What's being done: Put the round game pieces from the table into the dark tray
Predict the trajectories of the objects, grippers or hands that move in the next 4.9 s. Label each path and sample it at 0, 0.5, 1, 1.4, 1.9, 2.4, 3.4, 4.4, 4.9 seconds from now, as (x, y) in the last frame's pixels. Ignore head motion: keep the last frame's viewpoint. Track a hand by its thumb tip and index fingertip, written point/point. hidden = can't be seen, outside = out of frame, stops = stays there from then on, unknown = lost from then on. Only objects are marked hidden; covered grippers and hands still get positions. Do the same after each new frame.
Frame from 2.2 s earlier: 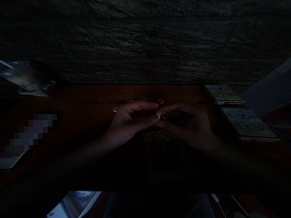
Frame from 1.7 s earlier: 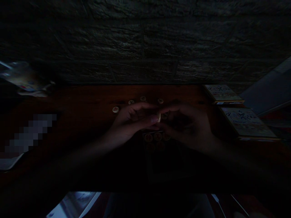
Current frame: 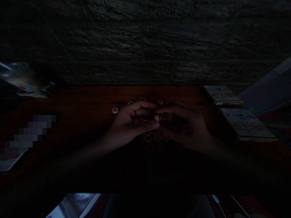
left hand: (162, 128)/(158, 109) (161, 127)/(159, 110) (160, 130)/(158, 109) (160, 126)/(158, 108) (158, 120)/(155, 111) (160, 123)/(159, 116) (161, 131)/(163, 119) (159, 122)/(163, 114) (159, 120)/(163, 113)
right hand: (157, 127)/(155, 115) (158, 128)/(154, 117) (158, 127)/(155, 118) (159, 126)/(156, 117) (158, 119)/(156, 116) (155, 122)/(159, 123) (153, 127)/(160, 126) (153, 125)/(158, 122) (153, 132)/(159, 121)

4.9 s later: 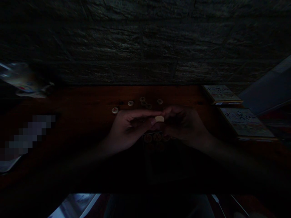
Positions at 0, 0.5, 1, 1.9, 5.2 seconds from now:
round wooden game piece with red character: (160, 119) (155, 114) (156, 120) (157, 124) hidden
left hand: (158, 120)/(163, 113) (155, 114)/(158, 108) (157, 119)/(159, 108) (153, 117)/(158, 108) (164, 157)/(175, 124)
right hand: (153, 132)/(159, 121) (155, 124)/(155, 114) (156, 129)/(155, 117) (157, 131)/(156, 124) (179, 148)/(171, 152)

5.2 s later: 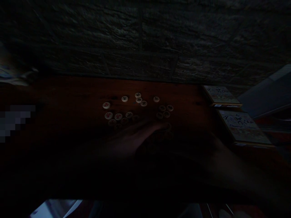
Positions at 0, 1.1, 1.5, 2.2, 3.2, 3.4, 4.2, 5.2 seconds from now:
round wooden game piece with red character: (106, 105) (105, 106) (114, 102) (143, 90) (157, 112) (157, 113) stops
left hand: (156, 160)/(170, 125) (111, 107)/(109, 104) unknown
right hand: (173, 152)/(164, 155) (175, 126)/(172, 131) (175, 125)/(174, 132) (157, 97)/(153, 101) (158, 109)/(157, 113) (155, 111)/(158, 115) (153, 115)/(156, 117) (152, 118)/(158, 115)

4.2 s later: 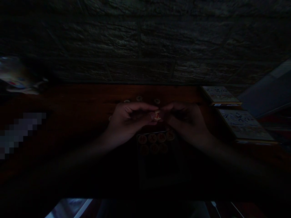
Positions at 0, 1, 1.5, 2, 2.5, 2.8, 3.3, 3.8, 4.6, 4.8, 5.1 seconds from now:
left hand: (160, 116)/(159, 110) (161, 121)/(160, 114) (160, 121)/(160, 113) (160, 121)/(160, 113) (162, 117)/(159, 114) (159, 114)/(160, 111) (162, 125)/(161, 113) (162, 119)/(159, 110) (163, 121)/(161, 109) (164, 125)/(163, 110) (162, 122)/(161, 109)

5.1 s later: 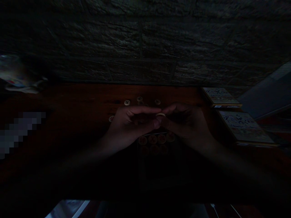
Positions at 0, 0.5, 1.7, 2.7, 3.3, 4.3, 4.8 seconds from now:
left hand: (163, 123)/(162, 111) (159, 113)/(159, 107) (163, 124)/(162, 111) (157, 125)/(158, 111) (163, 121)/(156, 108) (163, 127)/(156, 107) (163, 123)/(156, 107)
right hand: (155, 121)/(159, 118) (155, 118)/(156, 115) (154, 121)/(157, 113) (155, 125)/(155, 115) stops

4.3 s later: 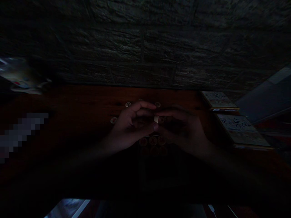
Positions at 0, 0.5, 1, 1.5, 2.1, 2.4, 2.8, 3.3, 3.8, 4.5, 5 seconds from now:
left hand: (163, 129)/(157, 110) (163, 125)/(157, 110) (163, 125)/(157, 111) (161, 128)/(157, 109) (161, 128)/(156, 109) (161, 128)/(157, 110) (161, 127)/(157, 110) (160, 119)/(157, 113) (161, 120)/(157, 116) (160, 124)/(162, 116) (162, 126)/(162, 114)
right hand: (155, 128)/(155, 118) (155, 128)/(155, 116) (156, 128)/(154, 118) (155, 128)/(155, 118) (155, 128)/(155, 116) (156, 129)/(155, 118) (158, 128)/(155, 117) (156, 126)/(157, 114) (154, 123)/(157, 117) (155, 122)/(158, 123) (156, 119)/(157, 120)

